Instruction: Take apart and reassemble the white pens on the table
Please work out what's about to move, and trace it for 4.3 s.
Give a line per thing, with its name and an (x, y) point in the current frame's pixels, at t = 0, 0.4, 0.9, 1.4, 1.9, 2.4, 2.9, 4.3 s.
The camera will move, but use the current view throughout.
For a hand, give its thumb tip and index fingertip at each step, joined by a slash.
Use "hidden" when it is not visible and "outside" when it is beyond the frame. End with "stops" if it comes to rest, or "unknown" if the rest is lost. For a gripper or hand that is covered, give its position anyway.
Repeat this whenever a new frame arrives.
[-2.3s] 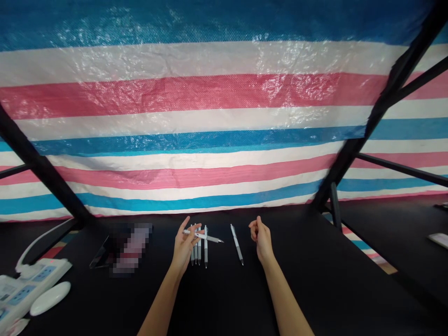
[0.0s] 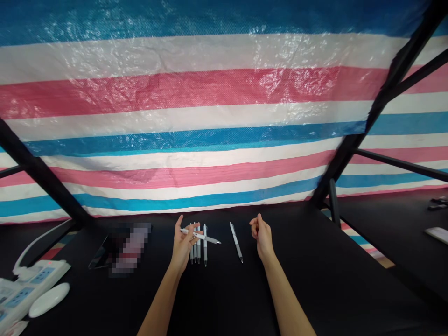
white pen with grey grip: (202, 237) (180, 248) (188, 244) (189, 244) (192, 245) hidden hidden hidden
white pen with grey grip: (236, 242) (236, 242) (236, 242) (233, 243) (230, 224) (219, 235) (219, 232) (219, 237)
left hand: (191, 225)/(184, 214) (184, 225)/(175, 219) (193, 231)/(190, 223) (191, 232)/(191, 226) (192, 231)/(192, 225) (204, 235)/(208, 230) (201, 233)/(204, 230) (204, 231)/(202, 245)
right hand: (258, 213)/(251, 224) (258, 213)/(250, 224) (236, 226)/(242, 237) (233, 240)/(238, 246) (234, 228)/(231, 231) (224, 234)/(219, 235) (230, 226)/(230, 237) (230, 227)/(233, 244)

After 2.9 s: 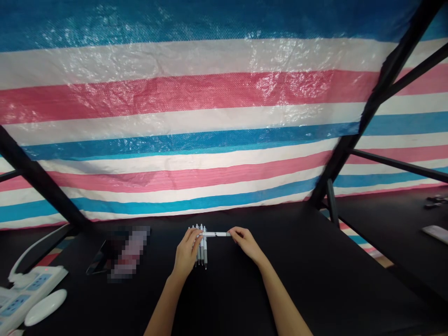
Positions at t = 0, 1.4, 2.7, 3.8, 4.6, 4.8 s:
left hand: (200, 236)/(203, 233) (203, 234)/(201, 248) (204, 238)/(207, 235) (201, 234)/(194, 251) (200, 235)/(203, 240) (201, 235)/(204, 234)
right hand: (230, 228)/(230, 239) (229, 229)/(232, 246) (231, 228)/(240, 242) (226, 232)/(232, 248) (232, 226)/(242, 240) (232, 226)/(241, 240)

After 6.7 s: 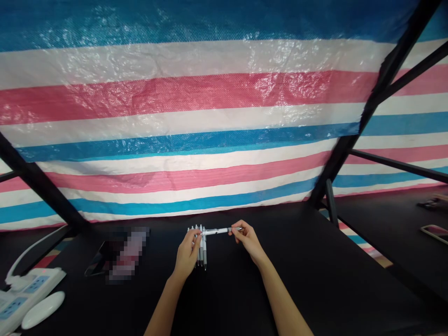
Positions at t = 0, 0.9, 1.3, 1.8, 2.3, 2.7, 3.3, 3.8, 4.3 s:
white pen with grey grip: (221, 231) (220, 232) (221, 231) (221, 231) (217, 231) (212, 228) (211, 229) (214, 231) (217, 233)
left hand: (199, 236)/(202, 234) (199, 236)/(202, 238) (199, 236)/(202, 234) (199, 236)/(203, 235) (193, 231)/(197, 239) (183, 228)/(186, 239) (182, 228)/(185, 240) (186, 228)/(188, 240) (195, 231)/(197, 243)

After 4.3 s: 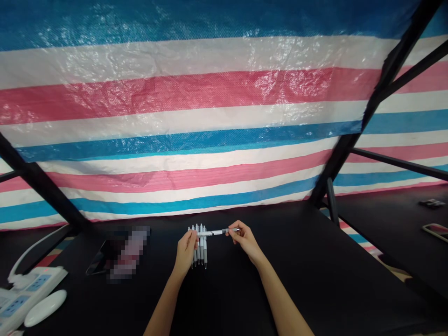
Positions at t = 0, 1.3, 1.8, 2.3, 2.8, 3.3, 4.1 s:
right hand: (228, 229)/(230, 229) (227, 232)/(230, 229) (229, 228)/(228, 228) (228, 231)/(229, 229) (232, 224)/(233, 242) (228, 232)/(228, 229) (232, 224)/(237, 242)

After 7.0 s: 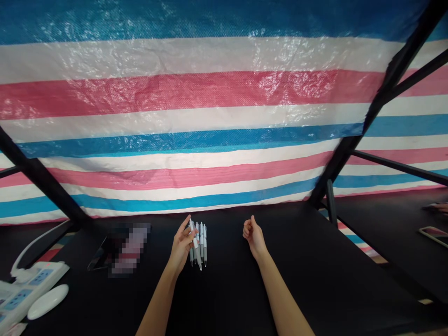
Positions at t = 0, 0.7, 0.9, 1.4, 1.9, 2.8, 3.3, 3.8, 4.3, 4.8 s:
white pen with grey grip: hidden hidden hidden hidden hidden (190, 244) (191, 244) (204, 244) (214, 244) (214, 245)
white pen with grey grip: (196, 245) (196, 247) (195, 246) (194, 245) (194, 245) (187, 245) (187, 245) (201, 245) (210, 245) (210, 246)
white pen with grey grip: (195, 245) (195, 245) (195, 245) (195, 245) (195, 245) (195, 245) (195, 245) (208, 243) (217, 243) (218, 243)
white pen with grey grip: (198, 243) (198, 243) (198, 243) (198, 243) (198, 243) (198, 243) (198, 243) (211, 242) (221, 243) (221, 243)
white pen with grey grip: (202, 243) (202, 243) (202, 243) (202, 243) (202, 243) (202, 243) (202, 243) (215, 242) (224, 243) (225, 243)
white pen with grey grip: (205, 245) (205, 245) (205, 245) (205, 245) (205, 245) (205, 245) (205, 245) (218, 245) (228, 246) (228, 246)
left hand: (195, 230)/(190, 215) (195, 231)/(192, 218) (195, 231)/(191, 217) (193, 230)/(189, 217) (193, 230)/(190, 218) (186, 233)/(184, 229) (189, 238)/(187, 239) (202, 239)/(202, 239) (210, 240)/(211, 238) (198, 238)/(206, 230)
right hand: (252, 214)/(245, 225) (251, 215)/(245, 225) (251, 215)/(245, 225) (251, 215)/(245, 225) (251, 215)/(245, 225) (250, 215)/(245, 225) (250, 215)/(245, 225) (241, 220)/(240, 231) (235, 233)/(233, 225) (232, 235)/(232, 226)

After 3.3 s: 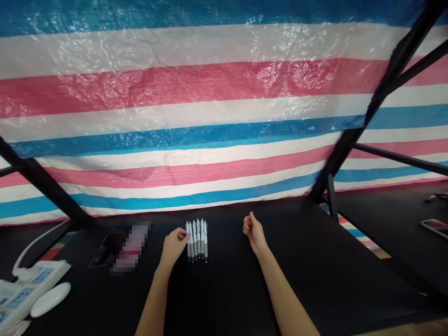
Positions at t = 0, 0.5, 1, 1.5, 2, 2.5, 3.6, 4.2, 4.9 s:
white pen with grey grip: (191, 241) (205, 240) (214, 241) stops
white pen with grey grip: (188, 242) (201, 241) (211, 242) stops
white pen with grey grip: (195, 240) (208, 239) (218, 239) stops
white pen with grey grip: (199, 239) (212, 238) (221, 239) stops
white pen with grey grip: (202, 239) (215, 238) (225, 239) stops
white pen with grey grip: (206, 241) (219, 241) (228, 242) stops
left hand: (189, 235)/(187, 236) (202, 235)/(202, 236) (210, 237)/(211, 235) (198, 234)/(206, 226) (207, 236)/(208, 225) (210, 238)/(210, 227) stops
right hand: (250, 211)/(245, 221) (241, 216)/(240, 227) (236, 229)/(233, 221) (232, 231)/(232, 222) stops

